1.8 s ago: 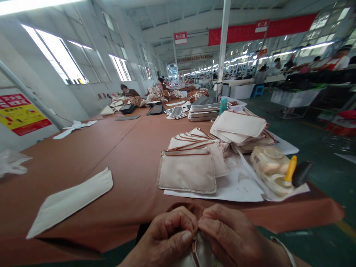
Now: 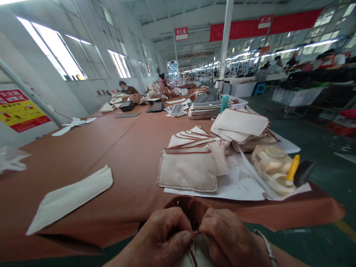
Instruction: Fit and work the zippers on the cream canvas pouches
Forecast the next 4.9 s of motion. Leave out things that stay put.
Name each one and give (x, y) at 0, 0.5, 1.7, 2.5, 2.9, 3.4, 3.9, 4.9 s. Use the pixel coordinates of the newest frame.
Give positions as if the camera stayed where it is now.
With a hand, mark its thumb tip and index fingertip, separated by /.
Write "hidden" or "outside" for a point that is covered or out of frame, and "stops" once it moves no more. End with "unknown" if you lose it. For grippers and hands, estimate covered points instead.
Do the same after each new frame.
cream canvas pouch with brown zipper: (196, 252) (206, 256) (201, 258) (211, 265) (202, 262) (202, 261) (203, 255) (204, 255)
left hand: (193, 235)/(186, 245) (194, 240)/(187, 251) (196, 233)/(191, 244) (204, 248)/(187, 263) (196, 238)/(187, 257) (195, 252)/(188, 255) (202, 251)/(197, 251) (191, 244)/(179, 252)
right hand: (208, 235)/(202, 242) (199, 230)/(210, 246) (203, 238)/(210, 248) (204, 245)/(216, 256) (207, 235)/(212, 248) (203, 237)/(212, 249) (205, 224)/(213, 238) (207, 215)/(215, 228)

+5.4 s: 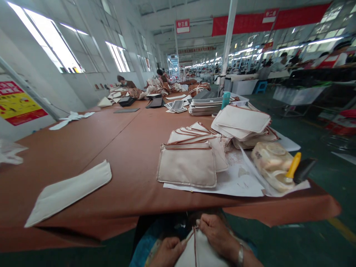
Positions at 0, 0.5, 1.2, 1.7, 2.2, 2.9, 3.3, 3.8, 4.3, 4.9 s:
left hand: (189, 238)/(176, 253) (181, 227)/(175, 245) (182, 224)/(186, 240) (184, 226)/(184, 238) (184, 227)/(183, 237) (183, 231)/(180, 237) (183, 230)/(183, 237) (183, 230)/(182, 239) (184, 230)/(183, 236) (176, 225)/(177, 241)
right hand: (197, 220)/(207, 232) (198, 217)/(205, 229) (198, 214)/(205, 225) stops

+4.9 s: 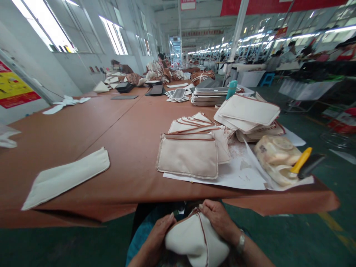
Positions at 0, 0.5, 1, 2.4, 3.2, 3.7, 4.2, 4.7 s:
cream canvas pouch with brown zipper: (197, 239) (199, 239) (201, 243) (201, 249) (201, 253) stops
left hand: (175, 214)/(175, 229) (173, 220)/(176, 227) (181, 225)/(177, 233) (189, 207)/(184, 217) (203, 223)/(193, 221) (202, 223)/(189, 228) (197, 219)/(185, 225) (198, 220)/(186, 227)
right hand: (200, 206)/(205, 216) (201, 204)/(206, 215) (203, 205)/(207, 218) (218, 207)/(222, 220) (208, 212)/(212, 222) (214, 208)/(213, 217) (216, 210)/(220, 218) (212, 213)/(213, 219)

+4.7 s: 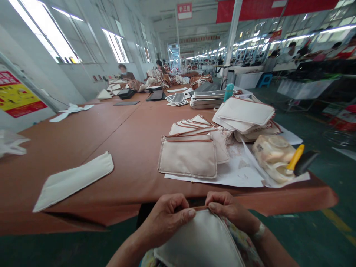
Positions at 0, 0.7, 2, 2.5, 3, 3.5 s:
cream canvas pouch with brown zipper: (199, 241) (207, 238) (182, 232) (190, 230) (195, 229) (194, 227)
left hand: (196, 211)/(186, 219) (188, 211)/(181, 220) (186, 199)/(176, 214) (179, 192)/(183, 207) (191, 211)/(190, 213) (194, 189)/(182, 209)
right hand: (209, 207)/(211, 213) (227, 200)/(231, 211) (190, 212)/(186, 209) (198, 207)/(198, 213) (202, 198)/(204, 214) (202, 190)/(204, 207)

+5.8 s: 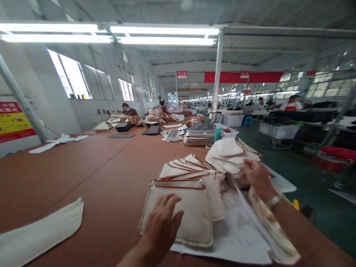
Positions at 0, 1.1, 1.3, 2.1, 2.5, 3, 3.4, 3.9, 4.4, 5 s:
cream canvas pouch with brown zipper: (179, 211) outside outside outside outside outside outside outside outside outside
right hand: (235, 166)/(236, 166) (190, 194)/(190, 191) (183, 197)/(179, 192) outside outside outside outside outside outside outside

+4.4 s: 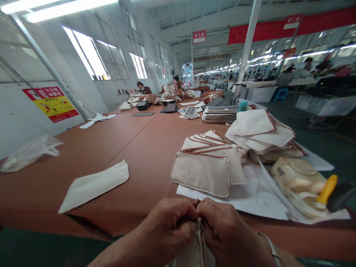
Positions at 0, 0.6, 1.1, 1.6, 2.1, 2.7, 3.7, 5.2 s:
cream canvas pouch with brown zipper: (195, 250) (203, 245) (207, 247) (207, 249) (200, 243) (202, 254) (198, 256) (204, 239)
left hand: (187, 229)/(195, 236) (188, 225)/(193, 227) (194, 223)/(197, 227) (188, 223)/(193, 230) (194, 223)/(189, 226) (200, 228)/(198, 240) (211, 228)/(198, 243) (161, 224)/(154, 226)
right hand: (207, 222)/(199, 226) (205, 232)/(202, 230) (205, 222)/(203, 229) (203, 225)/(199, 233) (205, 219)/(209, 231) (199, 234)/(211, 232) (214, 242)/(212, 247) (220, 201)/(231, 212)

